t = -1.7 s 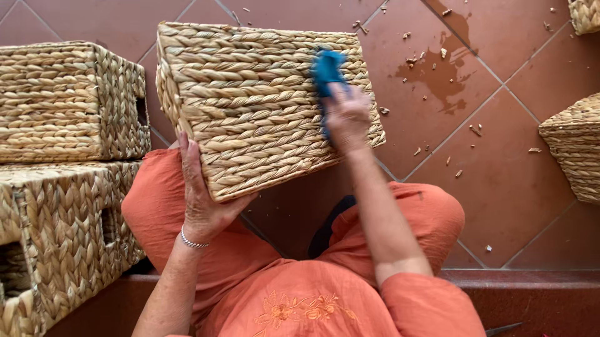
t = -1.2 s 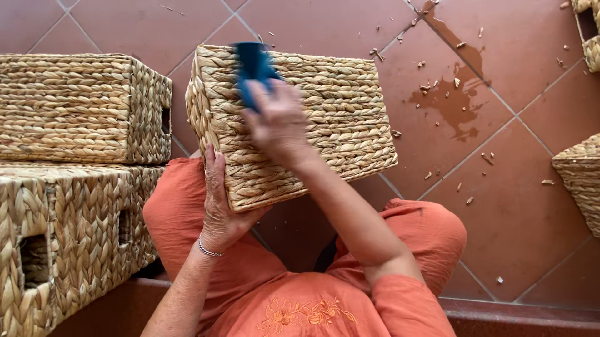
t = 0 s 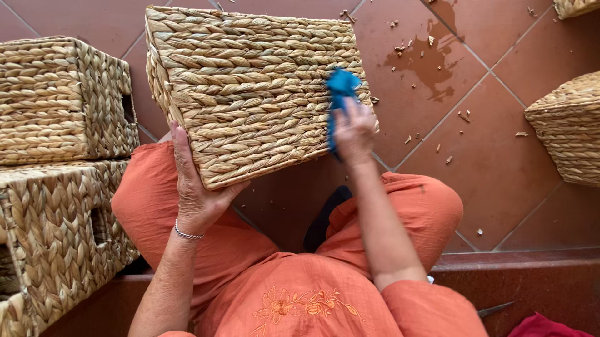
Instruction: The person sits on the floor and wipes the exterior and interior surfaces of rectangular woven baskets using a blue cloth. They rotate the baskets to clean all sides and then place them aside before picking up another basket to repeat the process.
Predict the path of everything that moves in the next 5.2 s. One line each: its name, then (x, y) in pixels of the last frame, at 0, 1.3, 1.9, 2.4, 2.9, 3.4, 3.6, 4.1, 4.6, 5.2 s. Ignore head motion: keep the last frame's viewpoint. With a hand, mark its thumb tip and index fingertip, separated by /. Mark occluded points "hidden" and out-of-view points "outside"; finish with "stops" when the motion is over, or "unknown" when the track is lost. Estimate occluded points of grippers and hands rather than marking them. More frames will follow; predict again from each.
rectangular woven basket: (261, 94) (268, 90) (262, 93) (267, 95) (259, 90) (271, 78) (265, 78) (268, 78) (260, 78) (301, 26)
blue cloth: (341, 95) (281, 103) (385, 106) (307, 108) (376, 102) (184, 112) (312, 66) (304, 73) (302, 20) (389, 118)
left hand: (249, 180)/(177, 130) (243, 176)/(177, 129) (246, 177)/(178, 125) (242, 175)/(175, 121) (246, 174)/(179, 122) (240, 163)/(197, 119) (253, 165)/(181, 118) (246, 161)/(185, 114) (247, 161)/(193, 117) (354, 135)/(331, 61)
right hand: (335, 106)/(344, 94) (278, 138)/(277, 121) (379, 103)/(394, 94) (298, 130)/(304, 119) (368, 105)/(381, 93) (214, 148)/(204, 125) (312, 86)/(318, 66) (296, 96)/(305, 78) (305, 37)/(311, 14) (392, 101)/(394, 95)

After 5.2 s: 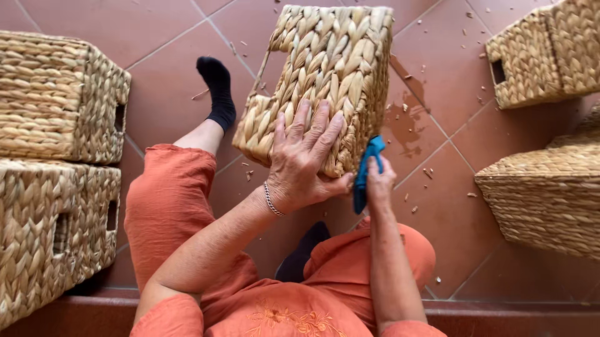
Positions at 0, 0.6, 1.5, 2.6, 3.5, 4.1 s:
rectangular woven basket: (319, 86) (340, 117) (327, 131) (324, 134) (349, 109) (331, 126)
blue cloth: (367, 168) (431, 150) (327, 174) (401, 69) (327, 127) (402, 66)
left hand: (347, 178)/(340, 117) (333, 210)/(334, 183) (298, 223)/(291, 212) (306, 224)/(299, 208) (325, 214)/(319, 199) (328, 210)/(322, 191)
right hand: (372, 154)/(373, 150) (396, 185)/(431, 160) (318, 208)/(322, 192) (376, 89)/(392, 82) (326, 161)/(329, 146) (387, 88)/(401, 85)

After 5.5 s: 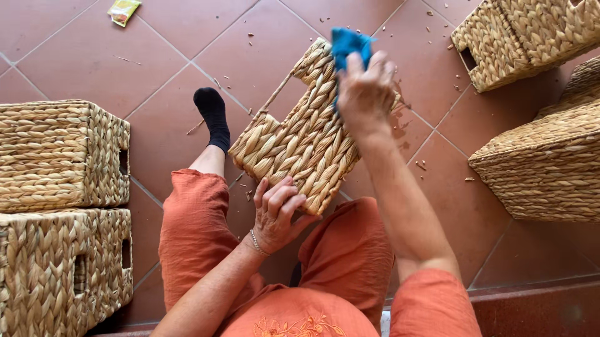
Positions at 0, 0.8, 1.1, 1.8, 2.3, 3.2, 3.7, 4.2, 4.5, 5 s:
rectangular woven basket: (309, 129) (311, 127) (318, 115) (314, 136) (325, 117) (323, 135) (321, 125) (317, 134) (324, 124) (314, 144)
blue cloth: (350, 52) (325, 83) (292, 138) (359, 63) (304, 146) (362, 103) (326, 157) (387, 68) (318, 165) (365, 75)
left hand: (317, 213)/(303, 197) (319, 211)/(301, 192) (302, 215)/(280, 189) (279, 126)/(282, 143) (272, 121)/(279, 143) (274, 128)/(278, 148) (268, 127)/(273, 148) (269, 127)/(274, 147) (270, 127)/(279, 137) (282, 134)/(288, 149)
right hand: (339, 73)/(351, 59) (317, 113)/(326, 104) (294, 174)/(292, 152) (356, 75)/(367, 62) (318, 172)/(314, 150) (362, 119)/(371, 108) (330, 186)/(334, 170) (379, 71)/(393, 55) (326, 195)/(324, 175) (360, 85)/(371, 75)

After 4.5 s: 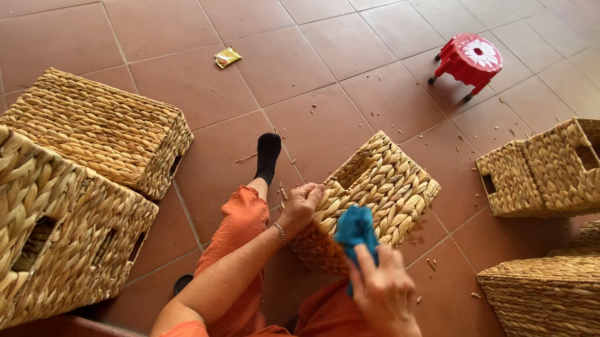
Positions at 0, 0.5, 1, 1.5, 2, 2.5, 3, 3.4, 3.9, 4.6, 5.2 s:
rectangular woven basket: (366, 201) (352, 215) (358, 225) (372, 204) (354, 212) (354, 211) (368, 204) (360, 214) (365, 206) (366, 197) (357, 201)
blue cloth: (356, 234) (412, 176) (401, 165) (340, 233) (407, 183) (419, 189) (344, 258) (432, 184) (366, 204) (342, 224) (366, 180)
left hand: (320, 188)/(323, 199) (328, 197)/(327, 211) (333, 205)/(327, 223) (321, 195)/(324, 205) (321, 195)/(317, 211) (323, 195)/(320, 212) (310, 196)/(310, 210) (306, 207)/(310, 219) (321, 197)/(316, 216) (323, 187)/(328, 194) (319, 182)/(317, 201)
right hand: (355, 264)/(360, 245) (407, 182)/(418, 177) (398, 170)/(410, 163) (342, 268)/(344, 248) (398, 193)/(410, 187) (413, 197)/(424, 190) (342, 292)/(347, 275) (421, 185)/(435, 183) (367, 226)/(372, 213) (340, 252)/(347, 235) (357, 198)/(365, 198)

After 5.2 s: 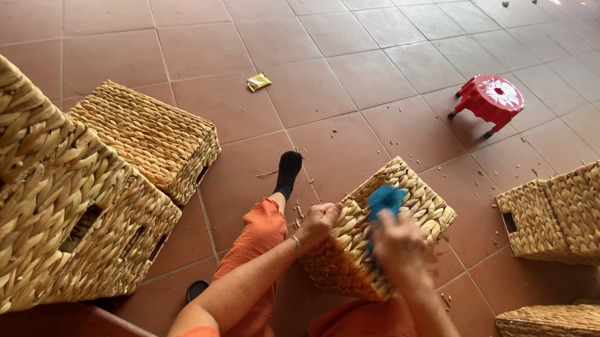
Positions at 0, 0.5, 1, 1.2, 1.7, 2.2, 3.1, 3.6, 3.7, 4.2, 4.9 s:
rectangular woven basket: (375, 227) (365, 235) (386, 224) (375, 238) (384, 220) (374, 243) (351, 220) (302, 186) (301, 185) (309, 181) (306, 183)
blue cloth: (385, 206) (424, 190) (359, 238) (398, 208) (344, 231) (425, 186) (434, 224) (344, 245) (341, 256) (329, 182) (352, 277)
left hand: (339, 204)/(335, 222) (340, 210)/(337, 226) (339, 209)/(339, 223) (339, 219)/(336, 236) (333, 206)/(337, 224) (332, 232)/(331, 245) (290, 204)/(298, 213) (221, 170)/(238, 172) (218, 167)/(230, 169) (238, 173)/(253, 176) (246, 160)/(250, 166)
right hand: (375, 223)/(384, 224) (419, 195)/(432, 192) (354, 264)/(362, 248) (398, 220)/(410, 212) (341, 260)/(347, 246) (420, 181)/(431, 179) (442, 227)/(441, 218) (341, 240)/(350, 237) (343, 249)/(356, 247) (323, 189)/(336, 179) (360, 245)/(350, 251)

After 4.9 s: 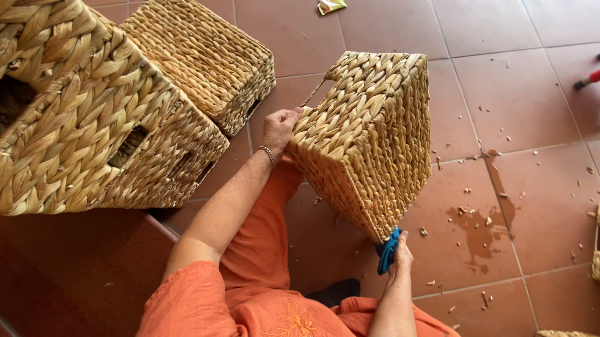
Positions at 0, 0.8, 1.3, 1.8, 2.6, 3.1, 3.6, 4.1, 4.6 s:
rectangular woven basket: (364, 140) (344, 83) (248, 46) (214, 35) (211, 33) (205, 23) (196, 30) (198, 39) (224, 48)
blue cloth: (388, 251) (377, 198) (295, 128) (252, 128) (287, 107) (275, 95) (263, 82) (305, 126) (382, 165)
right hand: (407, 221)/(393, 223) (386, 166)/(380, 159) (293, 98)/(292, 90) (244, 122)/(249, 109) (291, 76)/(288, 83) (262, 64)/(266, 62) (244, 60)/(253, 46) (310, 106)/(309, 103) (384, 164)/(396, 154)

